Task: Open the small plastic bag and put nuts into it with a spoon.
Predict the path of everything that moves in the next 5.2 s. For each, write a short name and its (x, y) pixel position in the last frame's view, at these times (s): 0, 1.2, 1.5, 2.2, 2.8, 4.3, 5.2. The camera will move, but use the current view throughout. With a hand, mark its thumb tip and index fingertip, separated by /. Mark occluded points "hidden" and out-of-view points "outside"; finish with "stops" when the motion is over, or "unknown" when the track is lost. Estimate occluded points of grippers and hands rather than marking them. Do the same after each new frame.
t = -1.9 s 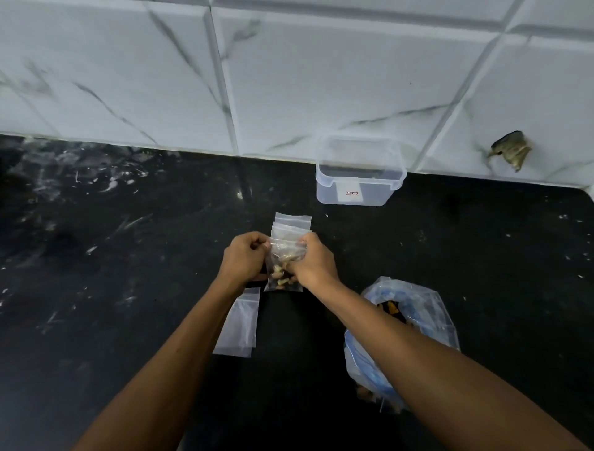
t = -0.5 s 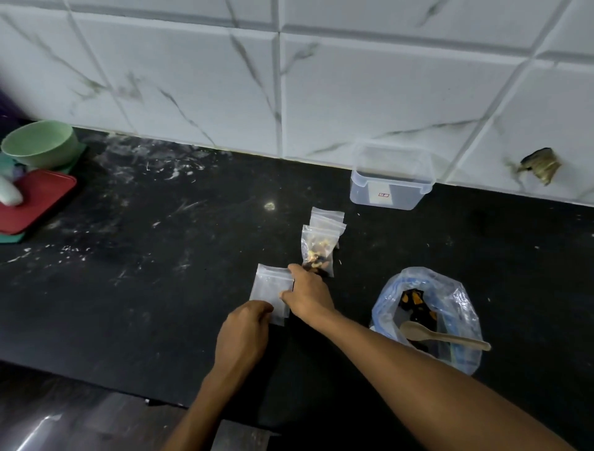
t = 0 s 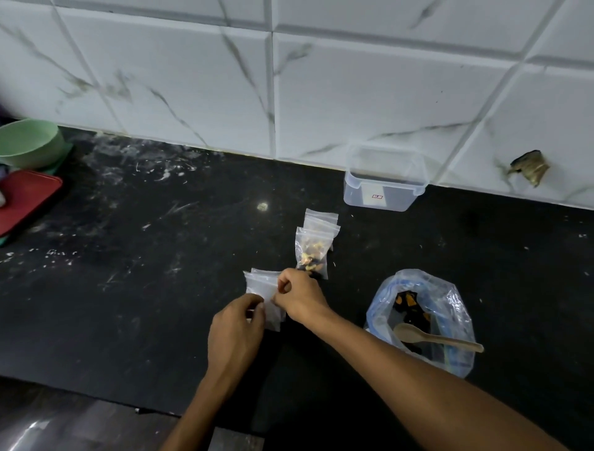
small clear zip bag: (264, 299) (439, 300) (446, 289) (444, 276) (396, 328) (412, 334) (407, 324)
small wooden spoon: (434, 338) (434, 338) (434, 338) (434, 338) (439, 336) (437, 351) (441, 326)
left hand: (261, 303)/(269, 304) (428, 294)/(429, 309) (453, 304)/(451, 274) (481, 301)/(450, 241) (422, 359)/(412, 296) (439, 356)/(437, 306) (435, 348)/(428, 298)
right hand: (275, 296)/(277, 291) (458, 301)/(452, 312) (471, 294)/(468, 298) (473, 263)/(467, 273) (450, 334)/(443, 333) (450, 351)/(441, 352) (459, 321)/(452, 326)

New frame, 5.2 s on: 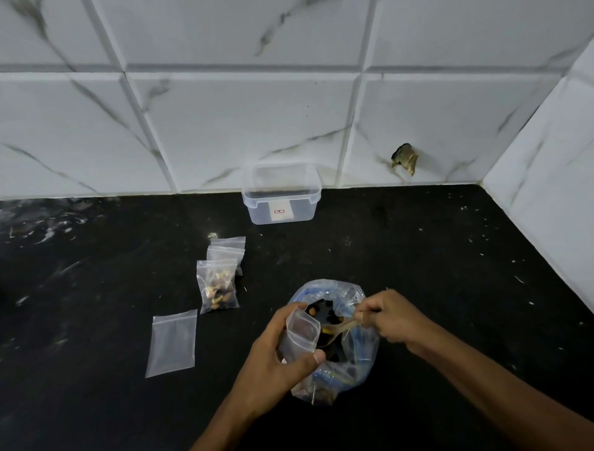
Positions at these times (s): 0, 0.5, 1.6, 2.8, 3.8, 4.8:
small clear zip bag: (300, 338) (306, 310) (284, 332) (288, 325) (289, 328) (307, 344)
small wooden spoon: (344, 326) (359, 283) (343, 320) (339, 324) (347, 304) (331, 341)
left hand: (324, 356)/(312, 307) (328, 326)/(302, 269) (307, 348)/(291, 310) (313, 343)/(299, 302) (309, 338)/(299, 307) (328, 358)/(321, 326)
right hand: (358, 317)/(353, 324) (384, 270)/(376, 277) (349, 318)/(346, 319) (360, 313)/(354, 321) (359, 288)/(354, 291) (332, 328)/(328, 335)

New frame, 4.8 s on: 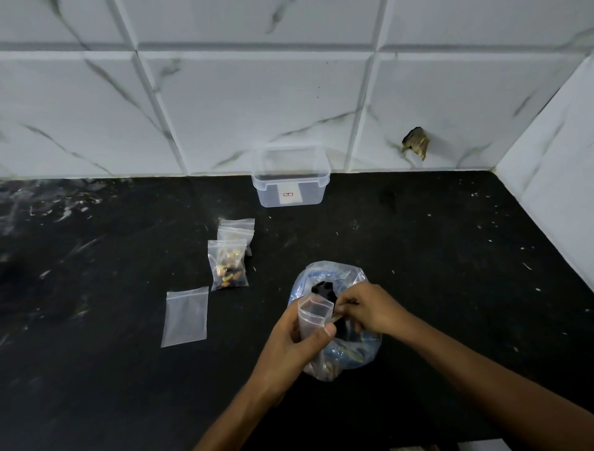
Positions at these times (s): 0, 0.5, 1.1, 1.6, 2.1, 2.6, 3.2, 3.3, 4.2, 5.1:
small clear zip bag: (314, 318) (303, 314) (316, 280) (283, 300) (304, 313) (304, 318) (299, 317) (299, 315) (313, 278) (297, 317)
small wooden spoon: (337, 317) (355, 289) (330, 273) (355, 286) (335, 317) (329, 319) (348, 297) (354, 289) (330, 264) (326, 329)
left hand: (334, 331)/(328, 302) (327, 328)/(317, 294) (338, 295)/(324, 258) (307, 313)/(291, 276) (325, 324)/(314, 295) (326, 332)/(315, 299) (324, 329)/(312, 296) (324, 327)/(311, 294) (332, 288)/(317, 256) (315, 324)/(315, 301)
right hand: (338, 307)/(334, 313) (378, 280)/(370, 285) (353, 297)/(347, 293) (369, 276)/(365, 281) (345, 311)/(340, 316) (332, 312)/(327, 316) (369, 288)/(362, 294) (377, 280)/(371, 286) (358, 287)/(349, 279) (331, 320)/(324, 324)

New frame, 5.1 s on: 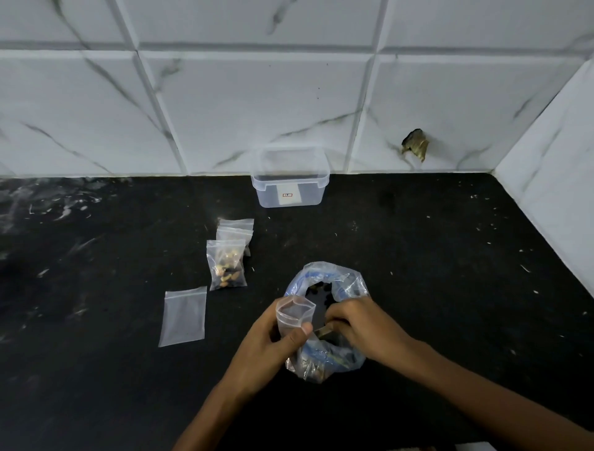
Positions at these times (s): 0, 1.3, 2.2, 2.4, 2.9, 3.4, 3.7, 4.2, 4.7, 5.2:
small clear zip bag: (294, 318) (292, 298) (282, 289) (284, 310) (309, 323) (305, 317) (301, 312) (302, 294) (307, 276) (276, 313)
small wooden spoon: (324, 330) (354, 266) (352, 270) (340, 307) (337, 314) (334, 319) (347, 306) (352, 258) (331, 263) (342, 299)
left hand: (312, 325)/(313, 302) (311, 308)/(299, 270) (303, 300)/(291, 269) (304, 320)/(296, 289) (326, 335)/(320, 304) (326, 324)/(317, 297) (324, 319)/(316, 292) (321, 304)/(307, 267) (329, 284)/(314, 253) (295, 324)/(288, 296)
right hand: (328, 321)/(322, 325) (382, 256)/(374, 263) (372, 264)/(364, 262) (355, 308)/(338, 302) (326, 329)/(318, 335) (342, 309)/(338, 316) (366, 295)/(360, 302) (383, 245)/(375, 251) (359, 279)/(347, 270) (351, 296)/(350, 302)

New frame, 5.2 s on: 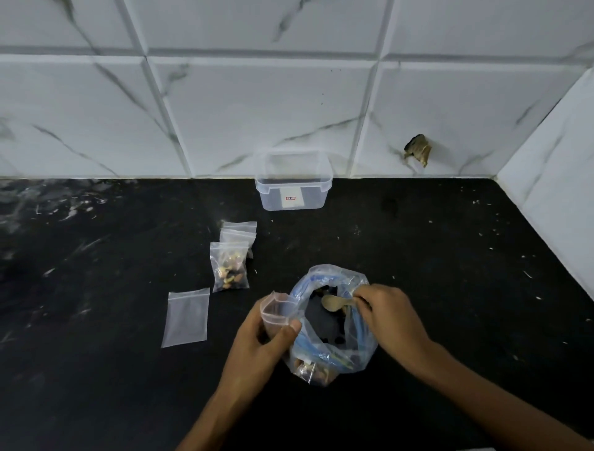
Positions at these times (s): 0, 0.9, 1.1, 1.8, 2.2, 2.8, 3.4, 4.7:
small clear zip bag: (278, 315) (286, 310) (288, 307) (311, 284) (292, 282) (278, 283) (311, 281) (318, 280)
small wooden spoon: (344, 302) (340, 313) (351, 306) (334, 271) (355, 257) (340, 325) stops
left hand: (297, 326)/(291, 298) (309, 317)/(301, 290) (311, 315)/(303, 290) (331, 294)/(318, 261) (314, 289)/(300, 263) (300, 293)/(286, 262) (300, 275)/(310, 261) (303, 264)/(312, 263)
right hand: (354, 299)/(353, 305) (354, 303)/(349, 310) (372, 294)/(366, 300) (357, 279)/(351, 277) (383, 260)/(373, 255) (344, 318)/(347, 313) (326, 278)/(315, 274) (326, 272)/(319, 262)

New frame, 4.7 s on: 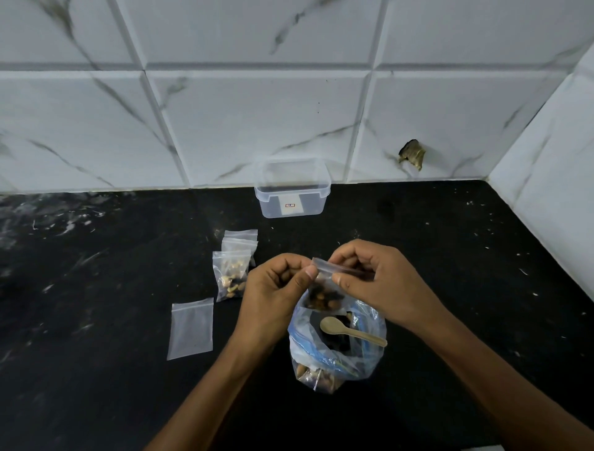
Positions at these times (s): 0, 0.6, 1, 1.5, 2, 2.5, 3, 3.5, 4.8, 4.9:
small clear zip bag: (326, 285) (326, 287) (324, 290) (319, 287) (313, 296) (259, 297) (233, 290) (235, 288) (230, 292) (230, 292)
small clear zip bag: (191, 329) (191, 329) (191, 329) (191, 329) (191, 329) (191, 329) (191, 329) hidden (215, 316) (233, 315)
left hand: (310, 270)/(319, 269) (318, 275)/(327, 275) (320, 278)/(325, 277) (315, 280)/(318, 270) (315, 286)/(321, 283) (246, 289)/(253, 287) (231, 295)/(223, 284) (216, 291)/(205, 279) (190, 302)/(194, 306) (214, 297)/(216, 301)
right hand: (333, 276)/(326, 267) (329, 276)/(322, 272) (335, 279)/(329, 278) (340, 276)/(339, 277) (330, 284)/(325, 283) (278, 281)/(276, 286) (237, 282)/(244, 276) (235, 294)/(248, 265) (251, 300)/(247, 277) (254, 301)/(246, 272)

